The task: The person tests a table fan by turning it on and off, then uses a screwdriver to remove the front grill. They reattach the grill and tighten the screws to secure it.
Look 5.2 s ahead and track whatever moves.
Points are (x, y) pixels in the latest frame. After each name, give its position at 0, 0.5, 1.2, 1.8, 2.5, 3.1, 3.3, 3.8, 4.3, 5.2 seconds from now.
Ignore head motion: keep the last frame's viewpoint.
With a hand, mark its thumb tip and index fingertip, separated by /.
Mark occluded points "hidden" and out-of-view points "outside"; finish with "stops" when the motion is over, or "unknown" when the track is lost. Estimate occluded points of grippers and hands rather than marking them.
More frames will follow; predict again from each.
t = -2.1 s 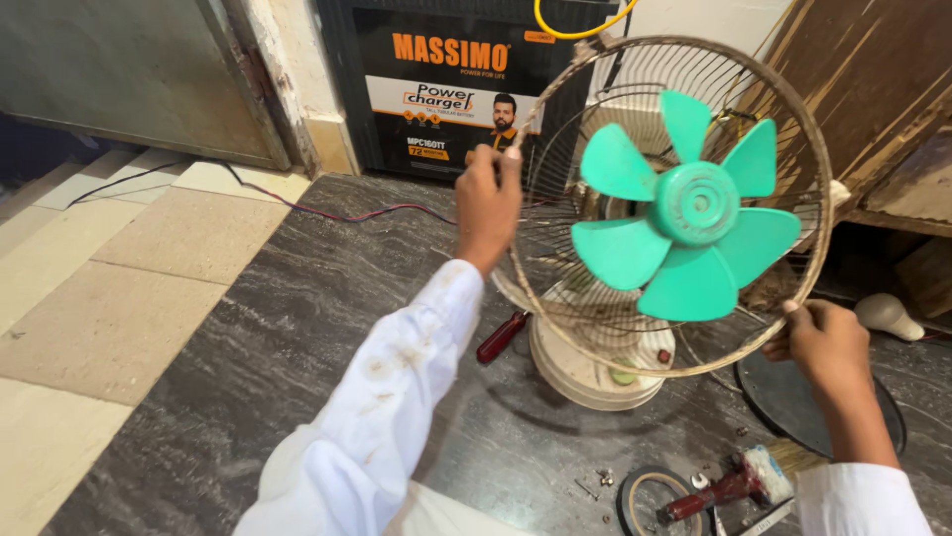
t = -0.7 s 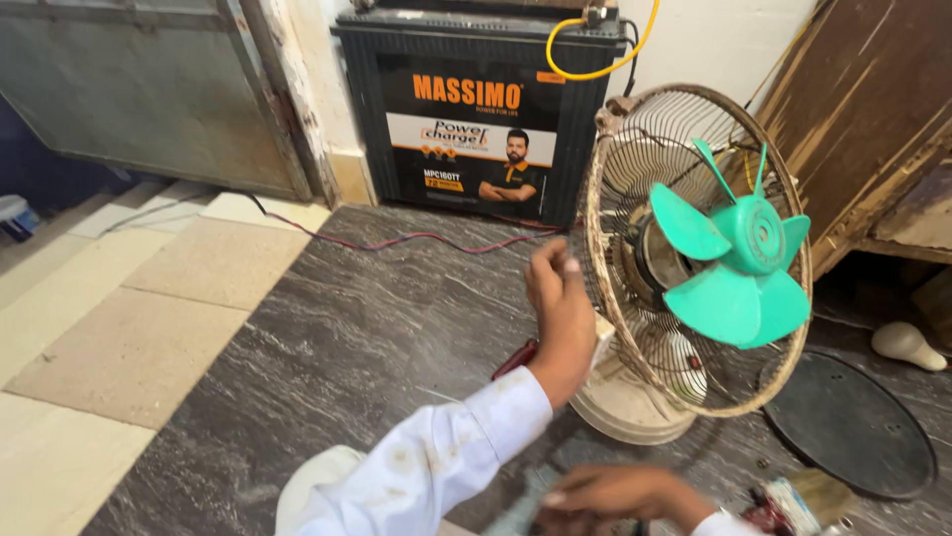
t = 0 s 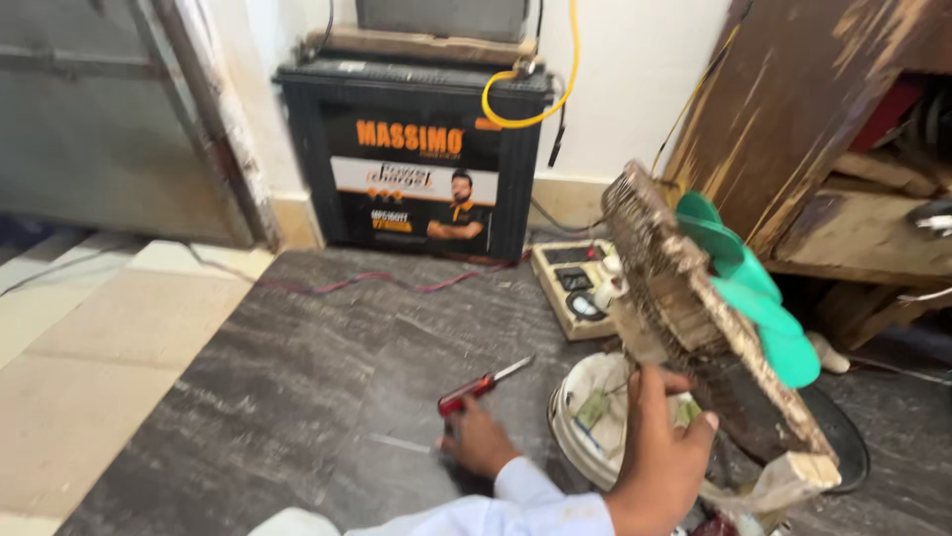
red-handled screwdriver: (482, 386) (491, 389) (545, 454) (777, 452) (808, 428) (817, 437) (829, 438) (831, 428) (821, 428) (813, 438)
left hand: (712, 415)/(681, 383) (668, 408)/(661, 390) (658, 286)/(652, 213) (644, 292)/(647, 218) (679, 305)/(662, 228) (691, 321)/(700, 264) (693, 325)/(697, 273) (694, 319)/(686, 266) (696, 322)/(685, 258) (677, 319)/(679, 247)
right hand: (435, 445)/(443, 410) (446, 453)/(447, 407) (547, 476)/(544, 453) (788, 503)/(809, 449) (825, 491)/(871, 433) (864, 529)/(951, 517) (869, 531)/(938, 529) (876, 520)/outside (870, 518)/(931, 468) (844, 509)/(896, 458)

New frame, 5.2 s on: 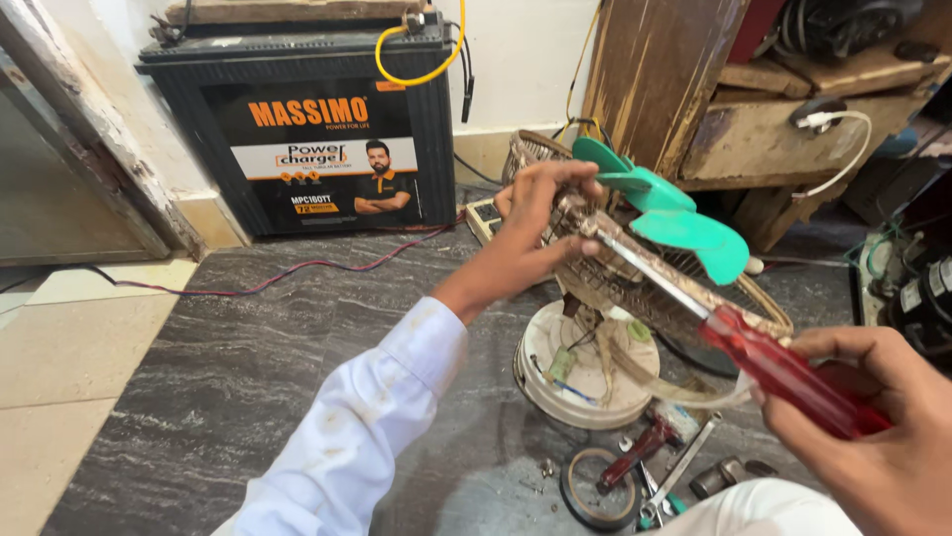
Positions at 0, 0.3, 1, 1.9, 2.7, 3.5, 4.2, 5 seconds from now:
red-handled screwdriver: (729, 332) (729, 326) (736, 334) (728, 335) (727, 341) (737, 333) (739, 352) (734, 338)
left hand: (603, 249)/(594, 180) (599, 239)/(596, 204) (593, 209)/(615, 191) (568, 190)/(594, 193) (571, 192)/(598, 196) (572, 195)/(595, 193) (571, 223)/(595, 188) (574, 216)/(584, 190)
right hand: (766, 389)/(801, 335) (754, 380)/(781, 331) (755, 389)/(777, 348) (753, 406)/(780, 345) (753, 409)/(775, 361) (760, 400)/(797, 351) (775, 395)/(792, 358) (788, 409)/(784, 383)

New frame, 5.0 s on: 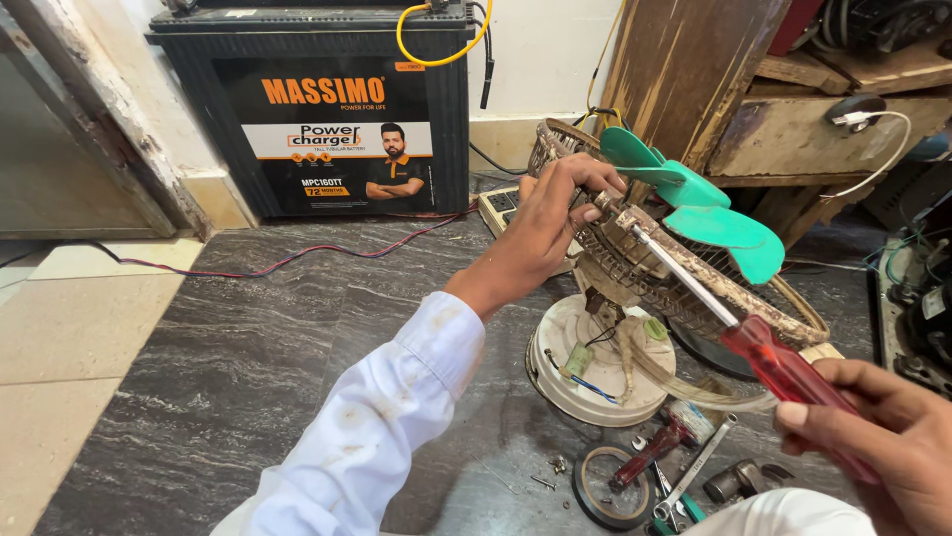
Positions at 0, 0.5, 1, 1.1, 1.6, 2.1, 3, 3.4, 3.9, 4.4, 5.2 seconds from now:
red-handled screwdriver: (750, 339) (743, 339) (750, 335) (757, 335) (754, 320) (752, 312) (750, 323) (759, 331) (762, 330) (739, 340) (750, 334)
left hand: (596, 209)/(608, 183) (593, 209)/(605, 183) (594, 209)/(605, 183) (593, 208)/(605, 182) (587, 201)/(601, 172) (586, 197)/(596, 169) (587, 211)/(595, 184) (587, 218)/(591, 193) (583, 221)/(586, 198) (585, 214)/(592, 185) (578, 226)/(591, 193)
right hand: (803, 413)/(798, 387) (798, 426)/(808, 386) (815, 413)/(832, 379) (822, 414)/(839, 385) (820, 380)/(849, 352) (822, 370)/(843, 360) (838, 389)/(869, 365) (857, 384)/(849, 385) (830, 397)/(852, 383) (801, 409)/(853, 390) (822, 380)/(829, 381)

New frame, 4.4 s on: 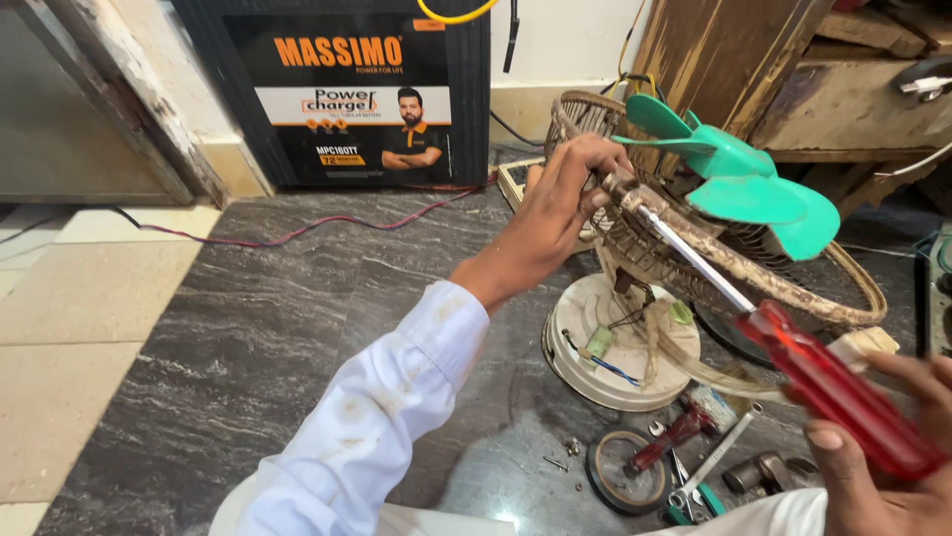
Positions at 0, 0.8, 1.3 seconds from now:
right hand: (832, 404)/(891, 386) (858, 374)/(864, 375) (828, 395)/(889, 375)

